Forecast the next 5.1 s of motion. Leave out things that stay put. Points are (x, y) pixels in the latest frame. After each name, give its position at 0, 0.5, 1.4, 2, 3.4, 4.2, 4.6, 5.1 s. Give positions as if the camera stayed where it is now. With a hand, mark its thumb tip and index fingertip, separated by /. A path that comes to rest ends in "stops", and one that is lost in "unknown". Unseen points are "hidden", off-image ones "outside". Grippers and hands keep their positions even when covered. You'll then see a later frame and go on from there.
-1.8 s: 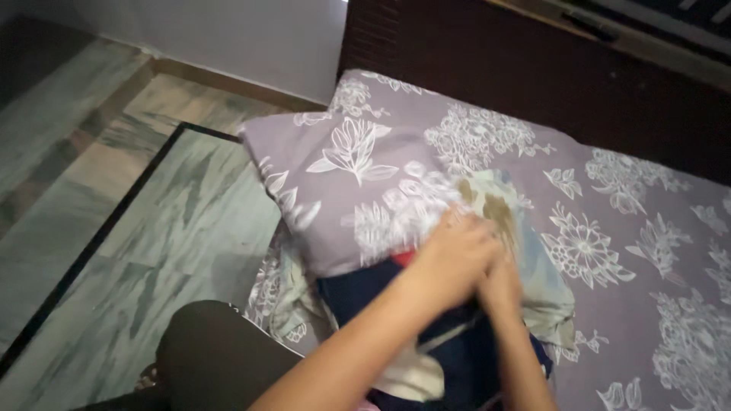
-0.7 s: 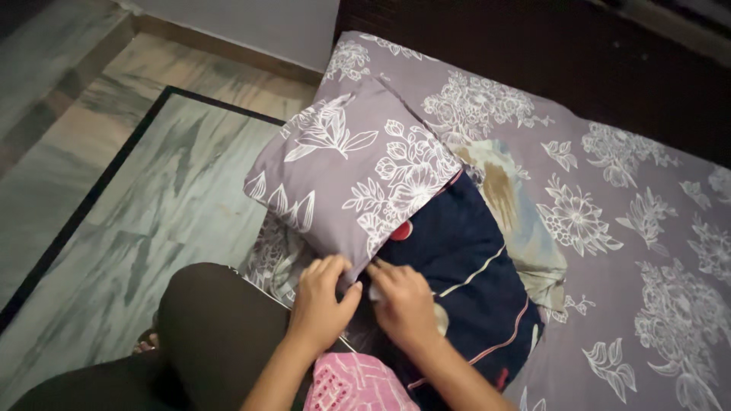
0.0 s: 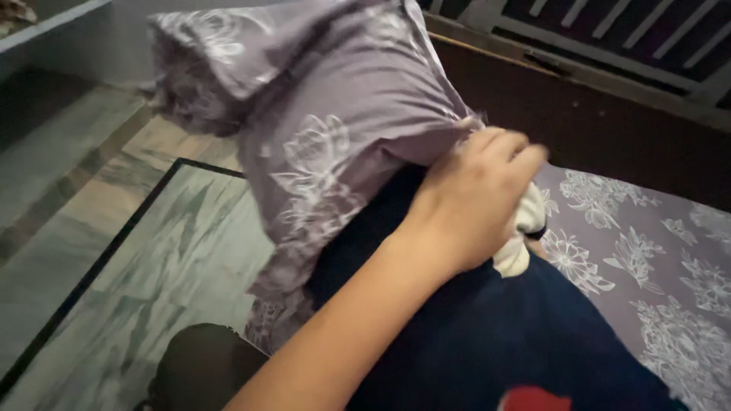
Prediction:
purple floral pillowcase: (326, 126) (372, 191) (366, 192) (366, 196) (351, 223) (302, 206) (247, 219) (298, 235)
navy pillow with hearts: (468, 320) (465, 311) (335, 325) (326, 324) (350, 355) (308, 354) (291, 353) (294, 378)
left hand: (505, 199)/(528, 160) (368, 294)/(349, 289) (266, 308)/(242, 306) (268, 241)/(273, 241) (428, 248)/(422, 248) (344, 196)/(331, 178) (279, 185)/(276, 175) (349, 292)/(347, 283)
right hand: (526, 255)/(534, 208) (520, 336)/(521, 294) (443, 345)/(438, 317) (299, 290)/(294, 254) (416, 287)/(418, 274) (326, 317)/(312, 285) (311, 321)/(289, 294) (342, 346)/(331, 323)

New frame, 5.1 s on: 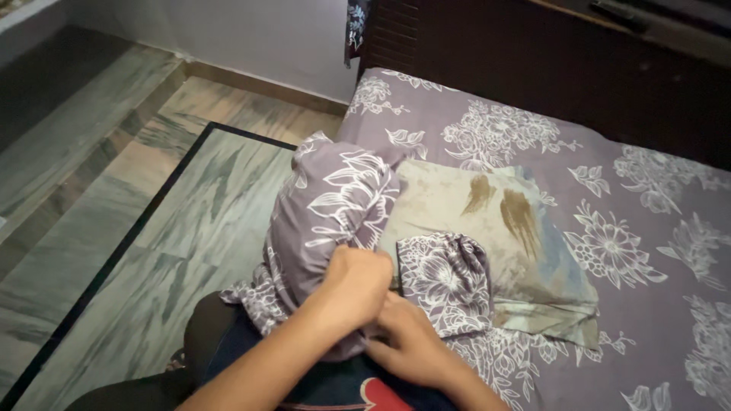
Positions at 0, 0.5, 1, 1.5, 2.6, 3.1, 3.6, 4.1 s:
purple floral pillowcase: (329, 223) (359, 220) (363, 226) (367, 234) (398, 224) (392, 226) (397, 227) (401, 227)
navy pillow with hearts: (320, 371) (354, 348) (357, 347) (356, 353) (389, 344) (382, 342) (383, 343) (384, 337)
left hand: (380, 285)/(379, 275) (357, 219)/(355, 202) (344, 227)/(340, 221) (304, 218)/(304, 206) (329, 214)/(315, 194) (336, 196)/(334, 189) (350, 192)/(347, 186) (359, 192)/(359, 185)
right hand: (371, 342)/(360, 318) (469, 237)/(473, 224) (425, 225)/(431, 221) (431, 265)/(439, 263) (468, 221)/(484, 192) (431, 205)/(436, 206) (434, 215)/(438, 217) (436, 227)/(437, 229)

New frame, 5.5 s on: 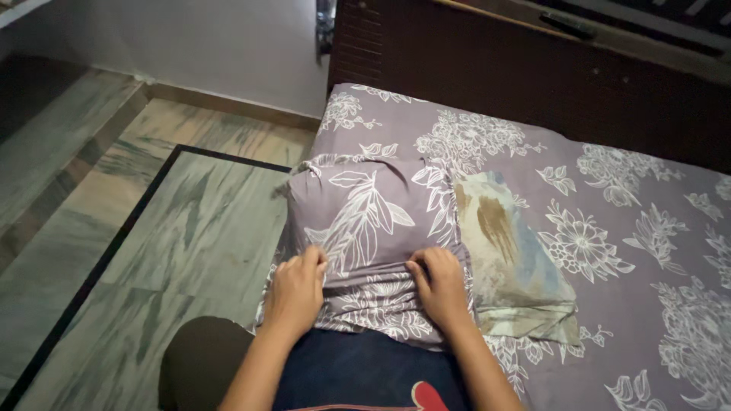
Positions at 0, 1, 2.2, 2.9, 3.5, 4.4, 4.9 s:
purple floral pillowcase: (371, 251) (376, 230) (354, 194) (431, 252) (408, 286) (410, 267) (407, 267)
navy pillow with hearts: (365, 368) (360, 370) hidden hidden (485, 406) (439, 385) (444, 396)
left hand: (322, 266)/(318, 261) (309, 208)/(300, 190) (205, 218)/(239, 193) (261, 199)/(274, 182) (326, 208)/(325, 201) (346, 246)/(338, 242) (314, 228)/(305, 228)
right hand: (413, 262)/(421, 257) (471, 228)/(485, 198) outside/(709, 43) (690, 167)/(661, 141) (506, 244)/(503, 237) (455, 223)/(456, 217) (489, 209)/(486, 204)

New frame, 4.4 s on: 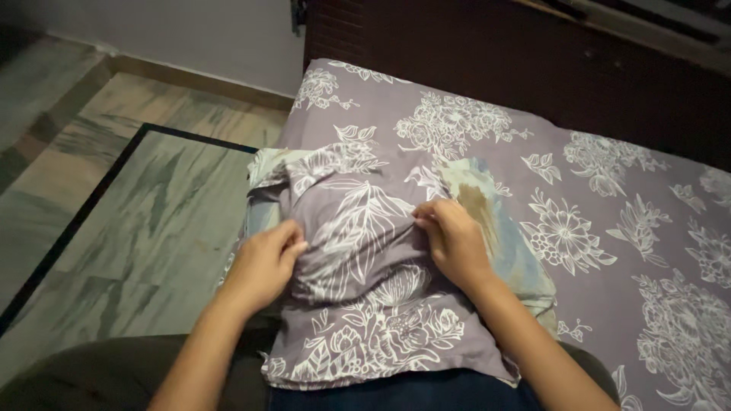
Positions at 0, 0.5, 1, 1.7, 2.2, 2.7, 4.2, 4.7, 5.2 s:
purple floral pillowcase: (371, 268) (372, 264) (372, 269) (375, 271) (382, 269) (381, 269) (365, 270) (374, 264) (398, 256)
navy pillow with hearts: (394, 394) (403, 399) (409, 402) (403, 405) (412, 402) (413, 399) (412, 405) (417, 410) outside
left hand: (304, 244)/(296, 239) (274, 221)/(264, 221) (272, 232)/(281, 226) (276, 294)/(270, 294) (326, 251)/(319, 238) (343, 275)/(336, 272) (426, 255)/(421, 239) (436, 285)/(433, 281) (439, 254)/(374, 199)
right hand: (420, 222)/(421, 216) (459, 205)/(457, 199) (459, 208)/(458, 213) (471, 236)/(474, 244) (437, 224)/(440, 206) (427, 245)/(426, 231) (449, 235)/(452, 232) (447, 228)/(443, 232) (460, 218)/(432, 189)

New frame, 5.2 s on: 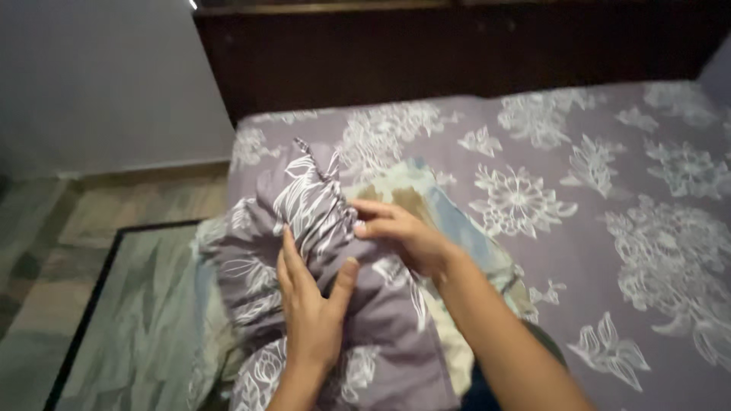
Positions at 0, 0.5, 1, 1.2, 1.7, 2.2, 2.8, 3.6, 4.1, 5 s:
purple floral pillowcase: (320, 280) (277, 28) (246, 167) (241, 231) (233, 265) (232, 281) (235, 283) (250, 269) (250, 266) (255, 280)
navy pillow with hearts: (485, 388) (484, 349) (326, 294) (302, 323) (301, 361) (296, 372) (313, 380) (324, 378) (327, 376) (341, 371)
left hand: (355, 266)/(284, 233) (304, 247)/(228, 197) (225, 268)/(217, 251) (205, 282)/(195, 271) (173, 290)/(168, 292) (181, 310)/(167, 301) (184, 343)/(177, 338) (252, 302)/(246, 290) (272, 321)/(257, 322) (309, 343)/(302, 337)
right hand: (361, 228)/(344, 205) (190, 215)/(48, 62) (92, 265)/(76, 238) (165, 271)/(161, 254) (240, 256)/(236, 250) (242, 260)/(242, 254) (274, 295)/(272, 291) (338, 242)/(335, 240) (346, 252)/(345, 260) (349, 239)/(354, 233)

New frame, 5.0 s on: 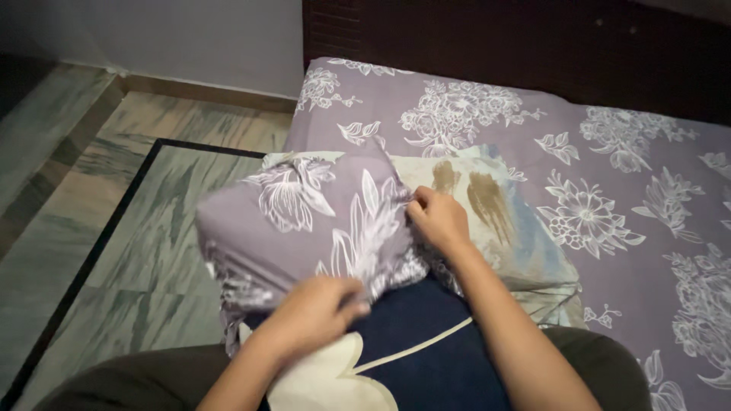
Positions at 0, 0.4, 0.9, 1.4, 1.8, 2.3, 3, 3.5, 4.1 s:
purple floral pillowcase: (314, 228) (308, 228) (299, 226) (299, 222) (311, 230) (313, 227) (297, 227) (294, 226) (301, 223)
navy pillow with hearts: (383, 337) (383, 337) (367, 340) (349, 339) (346, 348) (360, 346) (328, 346) (332, 345) (336, 337)
left hand: (364, 303)/(355, 295) (353, 267)/(340, 259) (320, 252)/(308, 247) (206, 217)/(199, 224) (281, 251)/(269, 250) (251, 287)/(252, 289) (238, 255)/(239, 241) (214, 217)/(191, 207) (235, 216)/(217, 220)
right hand: (410, 210)/(413, 206) (407, 225)/(412, 225) (384, 223)/(385, 217) (387, 216)/(386, 205) (353, 241)/(355, 231) (370, 265)/(373, 261) (271, 242)/(273, 236) (297, 263)/(295, 258) (236, 244)/(226, 230)

